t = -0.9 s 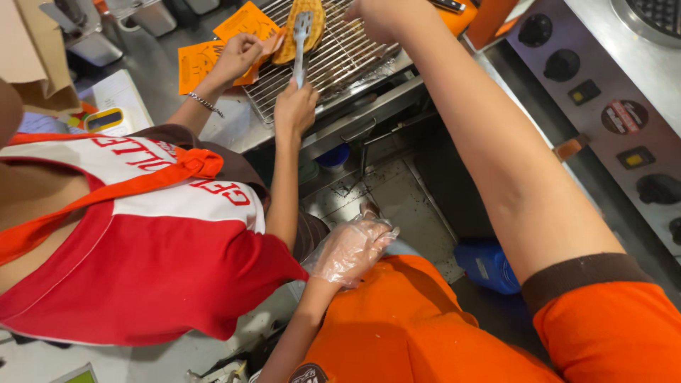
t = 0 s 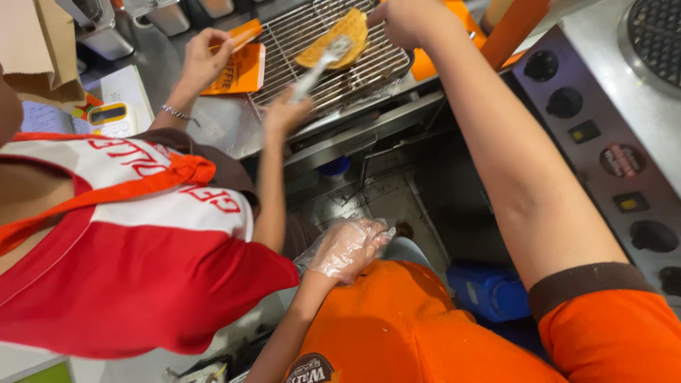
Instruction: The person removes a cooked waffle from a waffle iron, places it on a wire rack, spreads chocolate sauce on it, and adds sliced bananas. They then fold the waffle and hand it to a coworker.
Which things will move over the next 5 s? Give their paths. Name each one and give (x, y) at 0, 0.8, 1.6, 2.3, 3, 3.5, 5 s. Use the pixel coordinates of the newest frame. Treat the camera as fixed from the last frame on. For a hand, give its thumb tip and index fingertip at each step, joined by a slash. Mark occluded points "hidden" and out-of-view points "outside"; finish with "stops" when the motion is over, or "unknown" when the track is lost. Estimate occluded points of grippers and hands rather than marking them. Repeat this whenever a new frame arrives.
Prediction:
left hand: (386, 238)/(384, 228) (394, 229)/(390, 222) (389, 250)/(387, 244) (384, 245)/(383, 243) (386, 232)/(385, 228) (248, 71)/(242, 72) (292, 85)/(298, 82)
right hand: (395, 21)/(359, 13) (417, 110)/(399, 104) (426, 225)/(415, 224) (417, 227)/(408, 229) (422, 231)/(410, 228) (414, 221)/(404, 220) (430, 163)/(429, 146)

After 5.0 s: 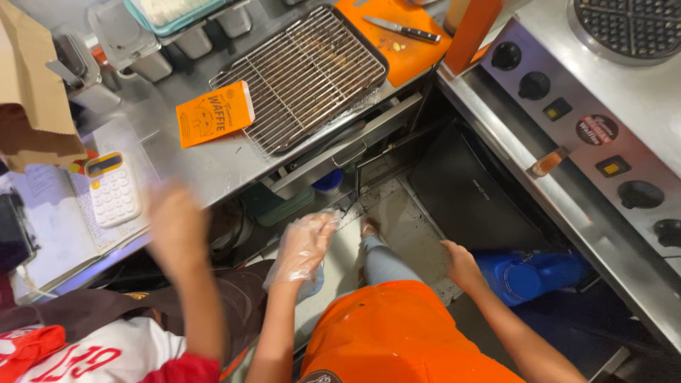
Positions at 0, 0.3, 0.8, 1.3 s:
left hand: (332, 224)/(333, 216) (350, 204)/(353, 196) (335, 165)/(340, 159) (320, 180)/(319, 175)
right hand: (440, 248)/(436, 233) (410, 230)/(408, 211) (333, 71)/(329, 47) (280, 41)/(287, 36)

